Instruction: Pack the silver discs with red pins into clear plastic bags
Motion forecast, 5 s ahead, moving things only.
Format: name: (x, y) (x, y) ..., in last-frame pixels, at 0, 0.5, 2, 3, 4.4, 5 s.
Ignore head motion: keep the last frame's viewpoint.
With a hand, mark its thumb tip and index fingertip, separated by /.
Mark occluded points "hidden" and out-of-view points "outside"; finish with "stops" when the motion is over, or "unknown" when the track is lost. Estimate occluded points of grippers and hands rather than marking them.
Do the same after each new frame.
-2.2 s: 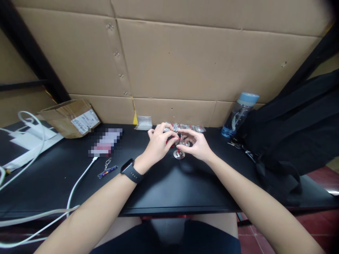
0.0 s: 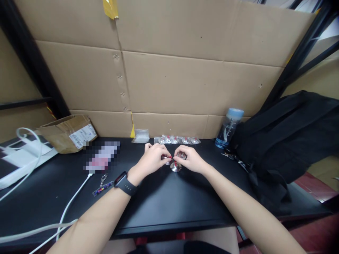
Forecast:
silver disc with red pin: (176, 167) (174, 160) (176, 156) (178, 155) (178, 156) (174, 162)
silver disc with red pin: (167, 160) (169, 153) (173, 155) (175, 155) (175, 155) (172, 161)
clear plastic bag: hidden hidden hidden (141, 138) (144, 151) (148, 174)
left hand: (171, 159)/(171, 160) (168, 152)/(167, 154) (173, 156)/(172, 157) (148, 150)/(149, 143) (145, 162)/(146, 163) (153, 197)/(158, 183)
right hand: (175, 159)/(174, 158) (174, 159)/(176, 159) (174, 163)/(173, 151) (175, 163)/(174, 150) (175, 164)/(173, 151) (172, 171)/(169, 158)

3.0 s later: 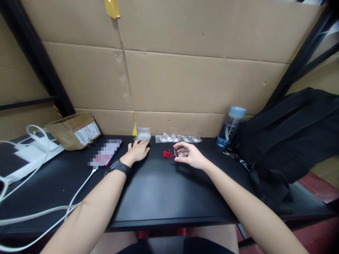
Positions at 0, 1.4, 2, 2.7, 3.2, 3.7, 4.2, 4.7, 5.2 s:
silver disc with red pin: (178, 153) (178, 153) (174, 159) (170, 174) (164, 174) (162, 175) (162, 175) (160, 178) (159, 173)
silver disc with red pin: (176, 152) (175, 153) (172, 158) hidden hidden hidden hidden hidden hidden
clear plastic bag: (143, 136) (145, 148) (149, 170) (153, 172) (151, 173) (154, 174) stops
left hand: (149, 147)/(150, 141) (146, 159)/(147, 160) (154, 193)/(159, 179) (155, 197)/(163, 184) (157, 199)/(165, 183) (156, 200)/(166, 188) stops
right hand: (175, 161)/(174, 148) (175, 162)/(174, 149) (173, 168)/(169, 155) (167, 183)/(164, 170) (163, 183)/(160, 171) (162, 177)/(162, 174) (167, 179)/(166, 182) (164, 183)/(164, 185) (158, 176)/(160, 167)

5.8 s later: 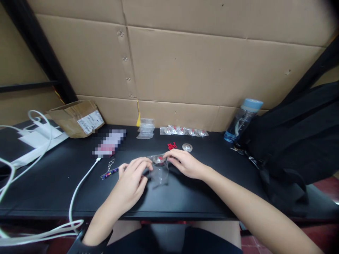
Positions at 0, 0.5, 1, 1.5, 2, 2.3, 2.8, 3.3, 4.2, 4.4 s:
silver disc with red pin: (159, 160) (160, 172) (159, 172) (159, 170) (159, 167) (160, 166) (174, 147) (188, 128) hidden hidden
clear plastic bag: (158, 169) (159, 170) (158, 172) (157, 168) (158, 167) (158, 166) (172, 148) (187, 128) hidden hidden
left hand: (146, 174)/(152, 172) (151, 173)/(150, 179) (150, 174)/(149, 169) (150, 173)/(154, 159) (151, 173)/(150, 158) (150, 170)/(148, 157) (152, 172)/(151, 159) (150, 172)/(152, 162) (174, 144)/(182, 146) (168, 140)/(178, 143)
right hand: (169, 162)/(164, 160) (170, 171)/(170, 172) (167, 178)/(160, 172) (165, 170)/(159, 164) (166, 169)/(162, 159) (165, 170)/(161, 157) (179, 147)/(180, 139) (191, 128)/(192, 124) (186, 151)/(182, 142) (188, 152)/(185, 143)

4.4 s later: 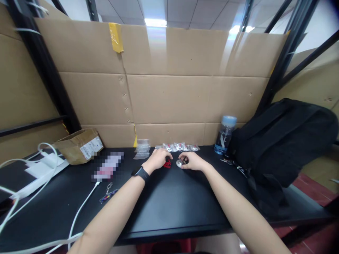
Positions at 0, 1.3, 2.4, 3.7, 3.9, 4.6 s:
silver disc: (181, 162) (177, 155) (172, 150) (174, 164) (176, 175) (177, 177)
red pin: hidden (165, 152) (171, 151) (177, 163) (177, 173) (177, 177)
left hand: (162, 158)/(172, 160) (163, 151)/(166, 153) (171, 152)/(173, 152) (167, 153)/(169, 152) (165, 162)/(166, 161) (168, 161)/(169, 163)
right hand: (181, 169)/(178, 160) (177, 161)/(177, 150) (172, 159)/(175, 146) (177, 160)/(176, 155) (177, 169)/(175, 165) (181, 167)/(179, 161)

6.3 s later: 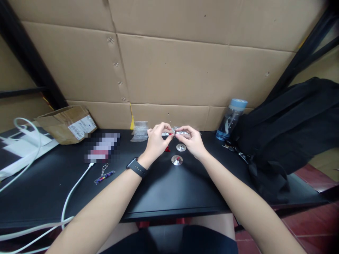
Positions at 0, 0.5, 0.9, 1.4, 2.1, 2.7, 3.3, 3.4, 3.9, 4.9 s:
silver disc: (177, 160) (177, 160) (177, 160) (176, 161) (174, 137) (175, 141) (173, 144) (173, 146) (170, 163) (159, 168)
silver disc: (175, 132) (177, 132) (176, 139) (169, 141) (171, 135) (173, 140) (172, 143) (171, 146) hidden hidden
clear plastic bag: (140, 128) (140, 128) (140, 128) (140, 128) (140, 128) (140, 128) (146, 152) (149, 158) (150, 161) (154, 165)
red pin: (178, 160) (178, 160) (178, 160) (178, 160) (177, 139) (178, 141) hidden hidden hidden hidden
red pin: (172, 135) (174, 134) (175, 142) (167, 139) (169, 137) (170, 141) hidden hidden hidden hidden
left hand: (172, 135)/(171, 131) (173, 132)/(171, 131) (176, 146)/(175, 139) (169, 140)/(171, 134) (172, 138)/(170, 131) (163, 135)/(160, 134) (152, 170)/(153, 163) (156, 177)/(157, 169) (157, 189)/(162, 170) (157, 191)/(166, 179)
right hand: (176, 136)/(179, 131) (177, 138)/(179, 132) (177, 140)/(178, 133) (178, 163)/(178, 160) (175, 139)/(176, 138) (174, 147)/(172, 136) (172, 153)/(171, 138) (172, 157)/(169, 143) (168, 174)/(167, 166) (166, 171)/(165, 169)

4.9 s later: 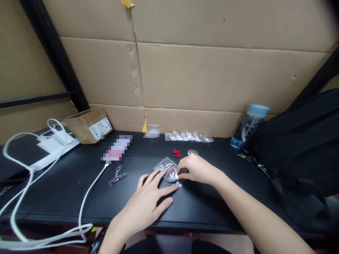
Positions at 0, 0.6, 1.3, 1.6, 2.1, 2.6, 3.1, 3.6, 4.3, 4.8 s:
silver disc: (171, 174) (169, 167) (167, 170) (166, 173) (164, 181) (164, 177) (165, 174) (165, 175) (175, 158) (206, 135)
clear plastic bag: (167, 171) (169, 174) (166, 170) (163, 172) (163, 181) (162, 173) (164, 175) (164, 176) (175, 159) (206, 135)
left hand: (169, 199)/(178, 186) (164, 193)/(168, 191) (158, 177)/(160, 179) (158, 173)/(154, 179) (159, 173)/(156, 169) (155, 176)/(157, 166) (156, 174)/(156, 164) (155, 175)/(154, 164) (158, 177)/(157, 166) (157, 176)/(156, 166)
right hand: (178, 177)/(177, 175) (171, 174)/(171, 168) (176, 172)/(176, 174) (178, 170)/(180, 173) (172, 178)/(165, 178) (169, 176)/(163, 165) (169, 173)/(166, 162) (170, 175)/(165, 163) (180, 158)/(179, 146) (211, 135)/(213, 127)

